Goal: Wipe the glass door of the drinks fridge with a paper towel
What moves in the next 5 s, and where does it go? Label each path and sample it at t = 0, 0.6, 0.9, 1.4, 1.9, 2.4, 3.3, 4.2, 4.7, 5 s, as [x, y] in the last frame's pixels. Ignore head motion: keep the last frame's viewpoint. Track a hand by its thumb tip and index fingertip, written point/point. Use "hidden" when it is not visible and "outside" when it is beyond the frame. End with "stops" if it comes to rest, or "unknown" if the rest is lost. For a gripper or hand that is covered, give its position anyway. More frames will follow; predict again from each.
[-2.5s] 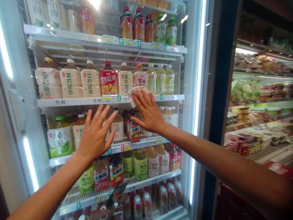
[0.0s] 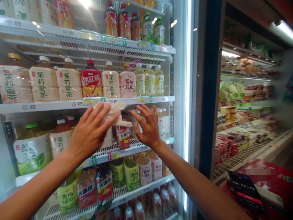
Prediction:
white paper towel: [114, 114] [93, 114] [79, 118] [78, 114] [105, 143] [85, 129] [81, 122] [46, 158] [94, 184] [95, 191]
left hand: [110, 132]/[120, 120] [100, 145]/[100, 122] [93, 151]/[86, 125] [93, 145]/[88, 122] [95, 156]/[103, 138] [87, 155]/[88, 136] [94, 157]/[91, 133] [81, 182]/[60, 168] [94, 199]/[82, 185] [92, 205]/[82, 189]
right hand: [135, 125]/[133, 111] [123, 129]/[122, 115] [121, 129]/[117, 118] [121, 129]/[117, 114] [122, 130]/[115, 118] [122, 132]/[114, 121] [122, 132]/[114, 121] [107, 169]/[107, 157] [108, 181]/[110, 166] [108, 179]/[110, 167]

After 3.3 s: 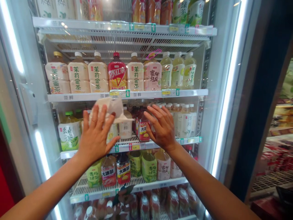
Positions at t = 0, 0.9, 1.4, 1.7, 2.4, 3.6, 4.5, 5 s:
white paper towel: [111, 111] [84, 139] [120, 168] [120, 173] [118, 173] [116, 169] [119, 124] [155, 152]
left hand: [121, 144]/[121, 121] [109, 164]/[95, 148] [119, 180]/[111, 166] [117, 184]/[111, 169] [113, 186]/[114, 173] [113, 168]/[119, 156] [125, 145]/[129, 128] [152, 147]/[163, 136]
right hand: [148, 124]/[144, 111] [131, 157]/[133, 145] [132, 167]/[134, 155] [132, 166]/[134, 155] [133, 166]/[135, 154] [133, 166]/[135, 156] [134, 167]/[134, 157] [173, 141]/[182, 131]

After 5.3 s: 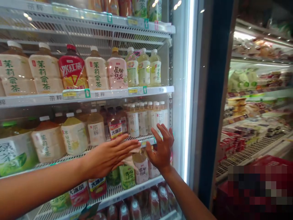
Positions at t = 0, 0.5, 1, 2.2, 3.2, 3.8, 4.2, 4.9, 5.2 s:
white paper towel: [130, 156] [136, 122] [117, 110] outside [44, 104] [16, 66] [67, 114] [128, 171] [146, 165]
left hand: [125, 149]/[139, 137] [131, 137]/[142, 124] [117, 130]/[125, 110] [8, 118]/[11, 78] outside outside [23, 173]/[2, 155] [71, 210]/[62, 197] [79, 206]/[71, 192]
right hand: [148, 141]/[152, 129] [149, 141]/[153, 129] [149, 141]/[152, 130] [10, 103]/outside [49, 146]/[13, 127] [28, 129]/[4, 91] [57, 162]/[51, 128] [114, 191]/[118, 177] [128, 179]/[136, 166]

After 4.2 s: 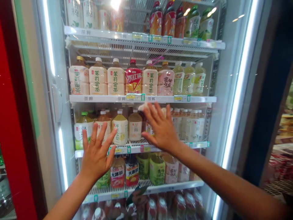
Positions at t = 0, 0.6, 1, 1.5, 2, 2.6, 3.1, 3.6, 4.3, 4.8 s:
white paper towel: [149, 110] [176, 165] [195, 163] [208, 160] [185, 157] [148, 156] [145, 175] [140, 185] [126, 161] [153, 175]
left hand: [115, 147]/[117, 131] [132, 184]/[134, 171] [137, 183]/[139, 169] unknown
right hand: [137, 144]/[138, 119] [162, 180]/[170, 167] [175, 173]/[187, 162] [193, 166]/[207, 156] [178, 164]/[189, 151] [144, 174]/[150, 159] [140, 183]/[143, 169] [138, 195]/[137, 180] [123, 182]/[121, 166] [144, 187]/[150, 172]

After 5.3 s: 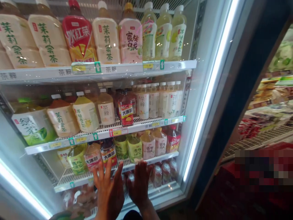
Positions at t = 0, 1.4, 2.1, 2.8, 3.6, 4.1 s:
white paper towel: [141, 164] [169, 113] [88, 138] [45, 149] [56, 140] [87, 97]
left hand: [116, 176]/[121, 165] [93, 162]/[90, 150] [53, 153]/[35, 135] [19, 159]/outside [29, 155]/outside [70, 138]/[58, 117]
right hand: [135, 172]/[144, 162] [146, 134]/[159, 119] [91, 157]/[74, 137] [56, 172]/[31, 151] [68, 161]/[41, 142] [100, 130]/[82, 99]

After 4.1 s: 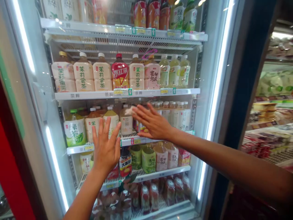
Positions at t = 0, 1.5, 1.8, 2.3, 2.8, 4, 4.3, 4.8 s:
white paper towel: [133, 112] [164, 95] [121, 109] [100, 104] [115, 131] [190, 134] [172, 142] [120, 149]
left hand: [117, 138]/[121, 123] [138, 120]/[146, 105] [111, 127]/[115, 110] [82, 140]/[80, 123] [93, 146]/[92, 131] [159, 147]/[166, 135] [157, 151]/[163, 138] [124, 174]/[125, 158]
right hand: [137, 135]/[133, 113] [148, 121]/[160, 98] [118, 130]/[123, 106] [89, 137]/[92, 114] [117, 146]/[117, 126] [178, 147]/[187, 136] [169, 152]/[175, 140] [122, 167]/[125, 152]

